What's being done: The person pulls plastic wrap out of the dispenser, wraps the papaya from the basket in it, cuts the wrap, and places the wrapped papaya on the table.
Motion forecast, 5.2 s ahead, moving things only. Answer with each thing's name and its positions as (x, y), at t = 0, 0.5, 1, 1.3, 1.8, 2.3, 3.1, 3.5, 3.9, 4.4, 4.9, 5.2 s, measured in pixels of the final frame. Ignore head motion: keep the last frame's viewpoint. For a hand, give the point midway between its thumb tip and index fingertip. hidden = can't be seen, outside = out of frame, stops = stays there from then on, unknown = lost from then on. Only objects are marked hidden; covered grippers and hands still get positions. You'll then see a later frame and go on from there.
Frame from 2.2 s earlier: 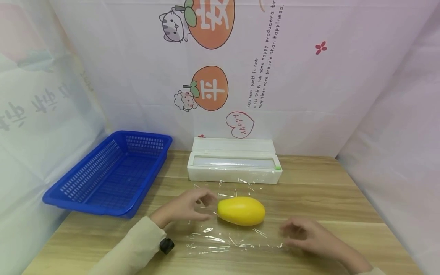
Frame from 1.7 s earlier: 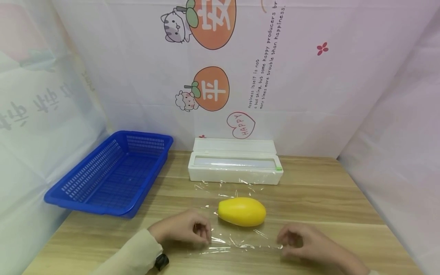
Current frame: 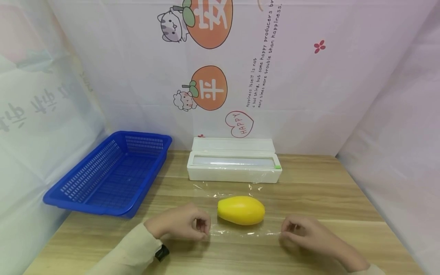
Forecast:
yellow papaya: (241, 210) (241, 210) (241, 210) (241, 210) (241, 210) (240, 205) (239, 201) stops
clear plastic wrap sheet: (239, 211) (238, 207) (238, 204) (238, 204) (238, 203) (238, 201) stops
left hand: (209, 236) (207, 225) (209, 213) (210, 208) (216, 198) (219, 196) (220, 195) (224, 195) (227, 197) (228, 199) stops
right hand: (288, 236) (289, 228) (285, 217) (284, 212) (279, 207) (269, 200) (263, 199) (263, 198) (271, 185) (255, 200) stops

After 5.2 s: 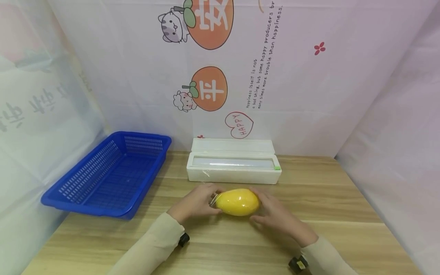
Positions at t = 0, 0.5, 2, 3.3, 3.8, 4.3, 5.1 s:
yellow papaya: (238, 202) (238, 202) (237, 193) (238, 188) stops
clear plastic wrap sheet: (236, 199) (237, 200) (237, 192) (237, 188) stops
left hand: (228, 202) (229, 200) (227, 189) (231, 185) stops
right hand: (255, 203) (254, 203) (251, 193) (248, 190) (250, 186) stops

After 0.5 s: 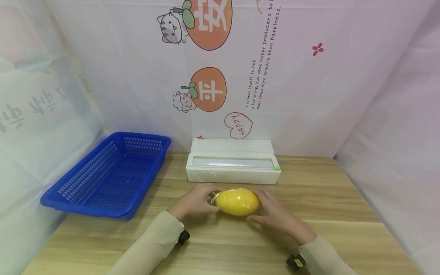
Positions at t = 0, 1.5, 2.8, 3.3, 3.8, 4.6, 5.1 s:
yellow papaya: (237, 202) (237, 193) (237, 188) stops
clear plastic wrap sheet: (236, 199) (235, 191) (236, 187) stops
left hand: (229, 201) (226, 189) (231, 185) stops
right hand: (253, 203) (250, 193) (247, 190) (249, 186) stops

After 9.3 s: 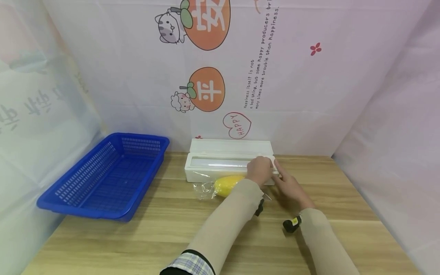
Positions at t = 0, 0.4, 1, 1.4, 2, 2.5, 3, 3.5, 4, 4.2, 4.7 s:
left hand: (276, 168) (274, 169) (266, 171) (262, 171) (258, 170) (253, 169) (253, 169) (249, 168) (245, 169) (244, 168) (241, 168)

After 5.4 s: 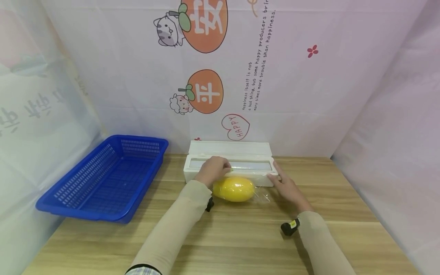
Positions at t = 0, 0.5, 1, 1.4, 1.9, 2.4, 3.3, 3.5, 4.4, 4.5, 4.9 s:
green slide cutter: hidden hidden (219, 169) (213, 168) (208, 169) (206, 168) (201, 168) (195, 168) (191, 168) stops
left hand: (235, 170) (232, 169) (224, 169) (219, 169) (214, 169) (212, 169) (205, 168) (198, 168) (194, 168) stops

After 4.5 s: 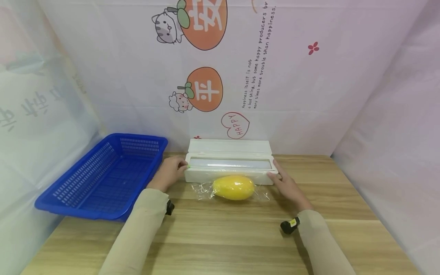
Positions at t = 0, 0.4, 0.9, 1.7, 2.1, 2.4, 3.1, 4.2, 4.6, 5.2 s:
yellow papaya: (234, 187) (234, 187) (234, 187) (234, 187) (234, 187) (234, 188) (235, 192) (235, 195) (236, 200) (236, 205)
clear plastic wrap sheet: (232, 188) (232, 188) (232, 188) (233, 187) (234, 187) (233, 188) (234, 192) (235, 195) (235, 200) (235, 205)
left hand: (193, 166) (192, 166) (191, 166) (226, 184) (227, 189) (228, 191) (228, 196) (229, 199) (230, 202) (228, 204)
right hand: (277, 165) (277, 165) (277, 164) (255, 182) (249, 189) (249, 188) (250, 191) (249, 193) (252, 198) (253, 201)

